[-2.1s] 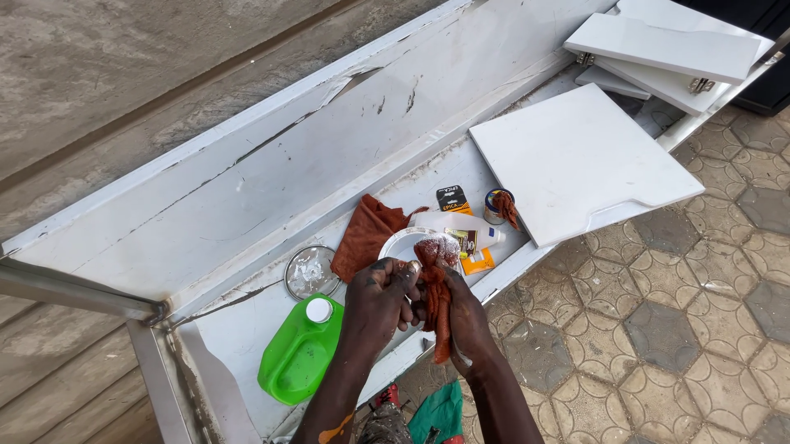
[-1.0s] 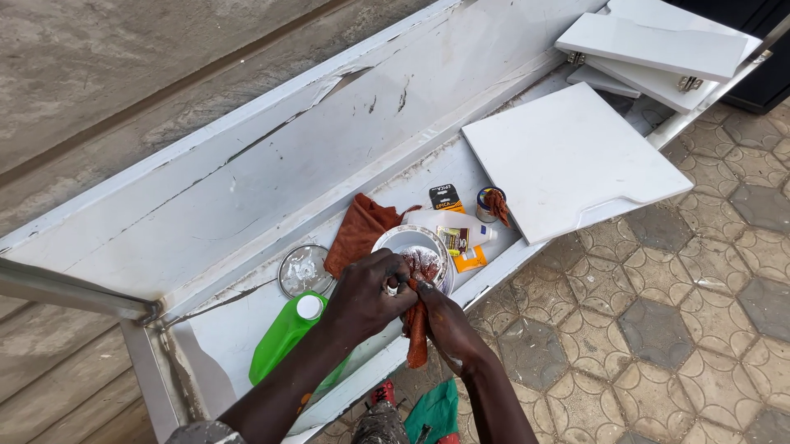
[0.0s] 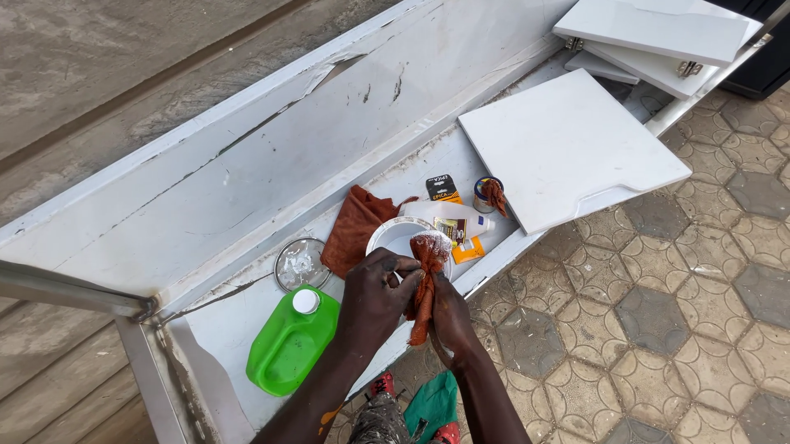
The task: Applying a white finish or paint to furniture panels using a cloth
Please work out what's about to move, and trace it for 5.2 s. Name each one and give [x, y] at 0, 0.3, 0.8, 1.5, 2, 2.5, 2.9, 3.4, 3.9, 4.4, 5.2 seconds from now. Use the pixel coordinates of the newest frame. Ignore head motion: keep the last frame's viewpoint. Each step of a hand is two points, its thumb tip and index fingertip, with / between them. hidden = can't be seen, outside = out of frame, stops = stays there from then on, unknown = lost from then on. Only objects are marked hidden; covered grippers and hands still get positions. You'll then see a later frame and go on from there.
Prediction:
thin rust-brown cloth tie: hidden hidden hidden [413, 247] [404, 261] [398, 261] [392, 261] hidden hidden hidden hidden
left hand: [419, 270]/[418, 263] [413, 272]/[410, 273] [389, 274]/[398, 269] [417, 264]/[415, 259] [396, 258]/[398, 257] [407, 264]/[406, 260] [379, 265]/[374, 265] [399, 280]/[405, 267] [419, 313]/[414, 304] [423, 278]/[417, 274] [395, 273]/[399, 277]
right hand: [430, 278]/[418, 279] [417, 266]/[392, 279] [408, 264]/[397, 277] [431, 270]/[413, 279] [420, 258]/[417, 276] [428, 257]/[404, 275] [420, 274]/[404, 281] [420, 288]/[415, 269] [431, 255]/[415, 259] [430, 266]/[427, 266] [430, 267]/[427, 258]

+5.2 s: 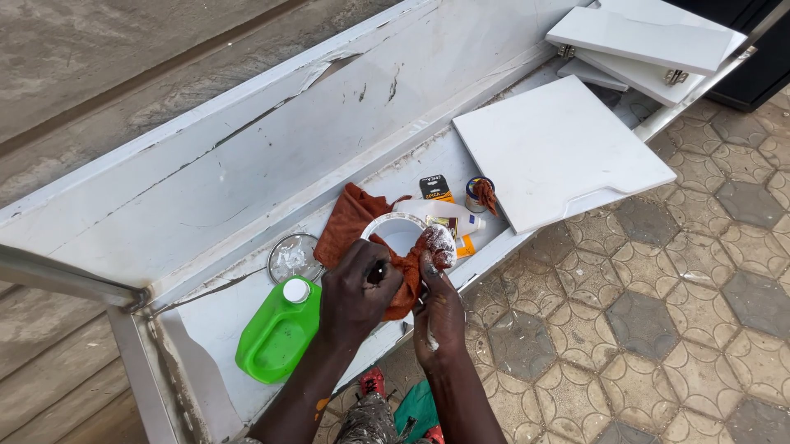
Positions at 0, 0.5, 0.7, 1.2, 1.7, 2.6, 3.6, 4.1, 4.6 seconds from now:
paint-stained rust-brown cloth: [415, 265] [425, 265] [426, 265] [426, 274] [427, 271] [446, 274] [424, 312] [420, 319] [441, 292]
thin rust-brown cloth tie: hidden [400, 249] [402, 258] [392, 253] [363, 260] [393, 341] hidden hidden [327, 298]
blue sponge: hidden hidden hidden hidden hidden hidden [423, 288] [420, 293] [434, 269]
left hand: [385, 261]/[388, 265] [410, 271]/[409, 262] [404, 271]/[402, 272] [382, 247]/[378, 251] [318, 221]/[318, 220] [418, 260]/[422, 265] [401, 238]/[403, 251] [388, 229]/[381, 237] [436, 269]/[417, 265]
right hand: [420, 257]/[417, 249] [425, 258]/[420, 252] [433, 259]/[419, 255] [404, 283]/[413, 272] [433, 267]/[417, 261] [421, 277]/[441, 270] [438, 261]/[432, 258] [442, 266]/[437, 272] [460, 262]/[457, 268]

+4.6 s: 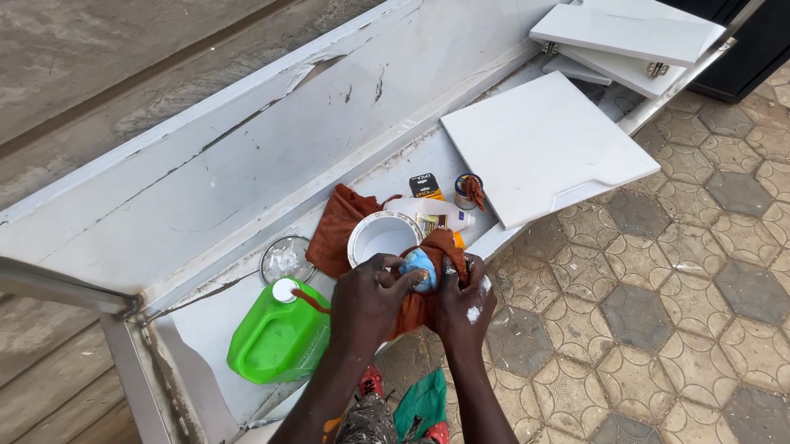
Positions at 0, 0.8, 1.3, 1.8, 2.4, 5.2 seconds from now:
paint-stained rust-brown cloth: [426, 290] [424, 281] [424, 282] [462, 290] [426, 282] hidden
thin rust-brown cloth tie: [311, 300] [379, 330] [398, 328] [355, 345] [342, 342] outside
blue sponge: [418, 268] [402, 267] [391, 261] [350, 259] [363, 296] outside
left hand: [419, 267]/[401, 264] [398, 264]/[393, 255] [368, 266]/[371, 262] [335, 271]/[350, 274] [356, 288]/[370, 271] outside
right hand: [443, 260]/[442, 265] [443, 273]/[437, 287] [464, 268]/[455, 272] [485, 249]/[488, 259] [449, 237]/[446, 236] outside

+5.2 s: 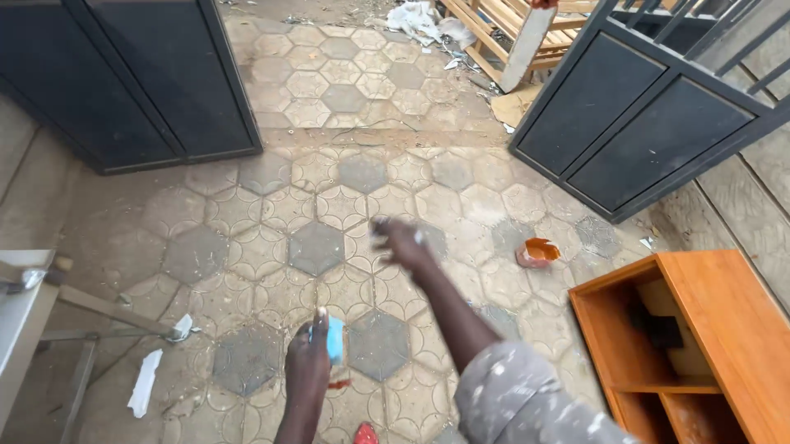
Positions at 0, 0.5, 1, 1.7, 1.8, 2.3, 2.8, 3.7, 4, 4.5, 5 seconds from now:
thin rust-brown cloth tie: [338, 384] outside hidden hidden hidden hidden hidden hidden hidden hidden hidden
blue sponge: [332, 339] outside hidden hidden hidden hidden hidden hidden hidden hidden hidden
left hand: [316, 321]/[324, 331] outside unknown
right hand: [387, 222]/[374, 227] outside unknown

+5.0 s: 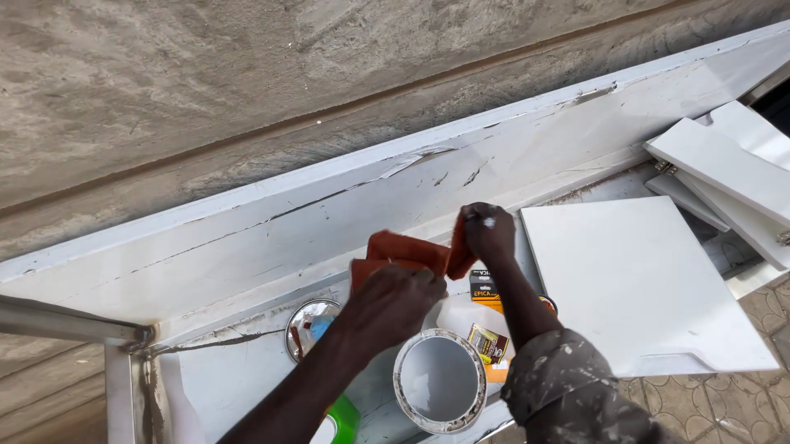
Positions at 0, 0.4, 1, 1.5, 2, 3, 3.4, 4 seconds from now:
rust-brown cloth: [413, 253] [411, 262] [498, 214] [460, 209] [391, 238] [273, 263] [117, 332] [333, 298]
rust-brown cloth piece: hidden hidden [368, 252] [412, 272] stops
narrow rust-brown cloth strip: hidden hidden hidden hidden hidden [389, 329] [503, 275] hidden
left hand: [419, 295]/[424, 287] [262, 315]/[279, 309] [374, 269]/[369, 235] [437, 215]/[434, 211] [374, 204]/[375, 184] [183, 261]/[185, 260] [74, 330]/[81, 293] [310, 247]/[314, 231]
right hand: [468, 208]/[466, 211] [566, 183]/[556, 187] [516, 163]/[509, 168] [489, 191]/[482, 172] [422, 243]/[419, 223] [414, 340]/[421, 362] [490, 259]/[488, 280] [357, 274]/[353, 257]

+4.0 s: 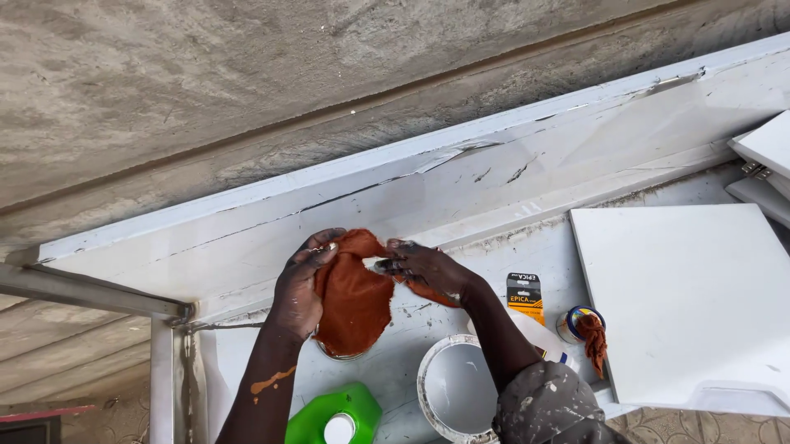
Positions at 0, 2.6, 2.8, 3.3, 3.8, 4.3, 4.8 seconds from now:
rust-brown cloth: [353, 296] [567, 362] [566, 313] [514, 320] [433, 312] [346, 302] [364, 314]
small rust-brown cloth scrap: hidden hidden hidden hidden [600, 218] [464, 245] [464, 245]
left hand: [330, 243]/[336, 226] [591, 380]/[573, 320] [529, 311]/[535, 302] [528, 374]/[509, 376] unknown
right hand: [377, 274]/[375, 255] [596, 329]/[589, 337] [555, 301]/[544, 305] [559, 247]/[551, 242] [533, 210]/[532, 199] [381, 283]/[384, 268] [376, 312]/[401, 306]

